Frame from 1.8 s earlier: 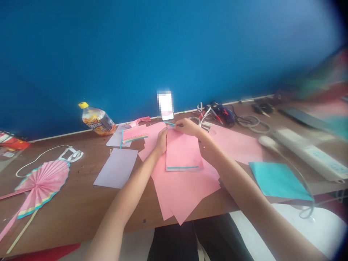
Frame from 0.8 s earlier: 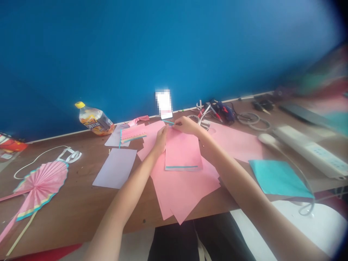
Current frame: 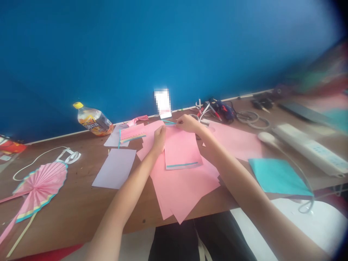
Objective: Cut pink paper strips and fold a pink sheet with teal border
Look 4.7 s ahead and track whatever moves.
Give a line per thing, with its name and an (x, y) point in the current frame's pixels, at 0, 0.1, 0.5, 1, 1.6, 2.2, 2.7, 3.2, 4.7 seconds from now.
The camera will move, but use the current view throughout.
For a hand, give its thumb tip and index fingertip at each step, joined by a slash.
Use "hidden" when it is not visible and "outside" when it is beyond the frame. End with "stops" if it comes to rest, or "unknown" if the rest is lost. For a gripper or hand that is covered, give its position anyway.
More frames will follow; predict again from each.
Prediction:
pink paper sheet with teal borders: (182, 147) (182, 147) (181, 146) (182, 146) (181, 145) (181, 145) (187, 146) (190, 148) (191, 142)
left hand: (166, 125)/(163, 135) (165, 125)/(163, 135) (165, 125)/(162, 134) (165, 125)/(163, 133) (164, 125)/(162, 133) (164, 125)/(163, 132) (163, 123)/(171, 125) (176, 131)/(175, 136) (172, 131)/(172, 135)
right hand: (177, 126)/(182, 128) (179, 125)/(184, 128) (186, 124)/(189, 127) (187, 124)/(189, 127) (188, 123)/(190, 126) (188, 122)/(189, 125) (189, 124)/(192, 127) (188, 124)/(191, 126) (187, 124)/(187, 125)

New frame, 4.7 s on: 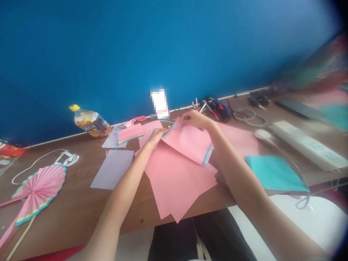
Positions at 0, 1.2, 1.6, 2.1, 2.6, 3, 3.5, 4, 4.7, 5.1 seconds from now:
left hand: (169, 130)/(169, 134) (170, 130)/(170, 134) (171, 131)/(172, 134) (171, 130)/(172, 134) (174, 132)/(173, 136) (173, 133)/(174, 135) (175, 134)/(176, 137) (175, 135)/(174, 137) (175, 137)/(174, 127) (174, 136)/(174, 127)
right hand: (183, 123)/(184, 125) (177, 122)/(181, 124) (180, 118)/(184, 121) (181, 119)/(184, 121) (180, 120)/(183, 122) (178, 120)/(182, 122) (177, 122)/(180, 123) (179, 120)/(178, 122) (178, 124)/(176, 125) (177, 124)/(175, 125)

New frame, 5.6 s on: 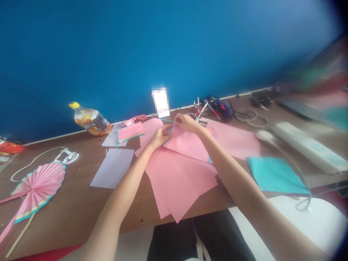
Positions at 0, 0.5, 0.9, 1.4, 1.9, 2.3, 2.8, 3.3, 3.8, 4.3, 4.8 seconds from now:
left hand: (174, 136)/(173, 126) (174, 133)/(171, 126) (173, 133)/(171, 127) (174, 135)/(172, 127) (174, 132)/(173, 133) (174, 133)/(173, 135) (174, 133)/(172, 136) (176, 134)/(171, 137) (174, 132)/(174, 135) stops
right hand: (178, 123)/(175, 123) (177, 122)/(175, 121) (176, 121)/(176, 116) (180, 118)/(177, 115) (179, 127)/(173, 116) (178, 130)/(171, 120) (178, 129)/(172, 122) (178, 129)/(172, 121) (182, 125)/(180, 121) (176, 130)/(174, 128) (174, 129)/(174, 129)

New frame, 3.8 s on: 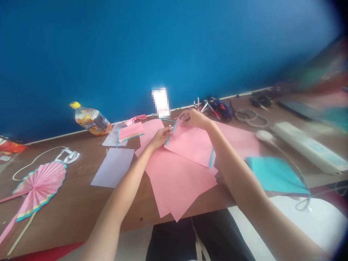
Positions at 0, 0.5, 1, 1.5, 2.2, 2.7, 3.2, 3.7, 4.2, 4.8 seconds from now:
pink paper sheet with teal borders: (191, 144) (188, 149) (188, 149) (186, 150) (183, 154) (190, 144) stops
left hand: (174, 132)/(174, 135) (174, 132)/(173, 135) (174, 132)/(174, 135) (172, 130)/(174, 134) (172, 130)/(170, 137) (170, 129)/(170, 135) (166, 126)/(168, 134) (164, 125)/(165, 133) (167, 127)/(171, 130) (169, 128)/(171, 127)
right hand: (182, 125)/(180, 121) (176, 130)/(174, 128) (174, 129)/(174, 129) (173, 129)/(174, 129) (173, 129)/(174, 131) (186, 117)/(184, 114) (188, 115)/(187, 110) (188, 115)/(189, 110) (188, 116)/(188, 111) (187, 115)/(185, 109)

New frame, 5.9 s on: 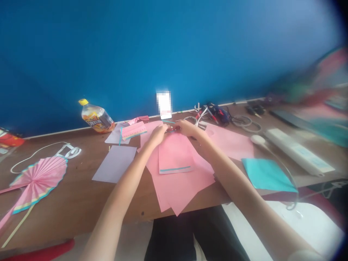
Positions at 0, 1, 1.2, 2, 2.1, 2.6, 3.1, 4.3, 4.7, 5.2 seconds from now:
pink paper sheet with teal borders: (176, 153) (179, 152) (178, 152) (177, 155) (176, 155) (173, 147) (168, 133) (175, 136) (175, 136) (180, 139)
left hand: (168, 133)/(172, 131) (170, 137)/(171, 138) (169, 137)/(171, 138) (171, 134)/(171, 134) (172, 136)/(172, 135) (170, 136)/(169, 129) (157, 127)/(156, 127) (173, 134)/(173, 128) (174, 131)/(172, 134) (177, 130)/(173, 138)
right hand: (179, 130)/(174, 131) (184, 136)/(176, 136) (184, 137)/(176, 136) (181, 133)/(177, 133) (181, 134)/(177, 134) (186, 128)/(181, 126) (185, 134)/(178, 130) (187, 129)/(189, 131) (189, 128)/(191, 130) (190, 127)/(192, 129)

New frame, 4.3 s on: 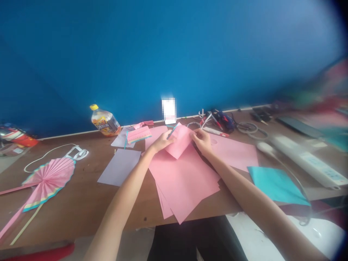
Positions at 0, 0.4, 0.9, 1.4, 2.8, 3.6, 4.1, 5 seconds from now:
pink paper sheet with teal borders: (179, 141) (179, 141) (184, 144) (185, 149) (183, 150) stops
left hand: (177, 139)/(177, 133) (178, 136)/(176, 139) (181, 136)/(177, 142) (185, 141)/(182, 145) (181, 143)/(181, 136) (182, 141)/(178, 145) (181, 142)/(176, 146) (181, 143)/(174, 147)

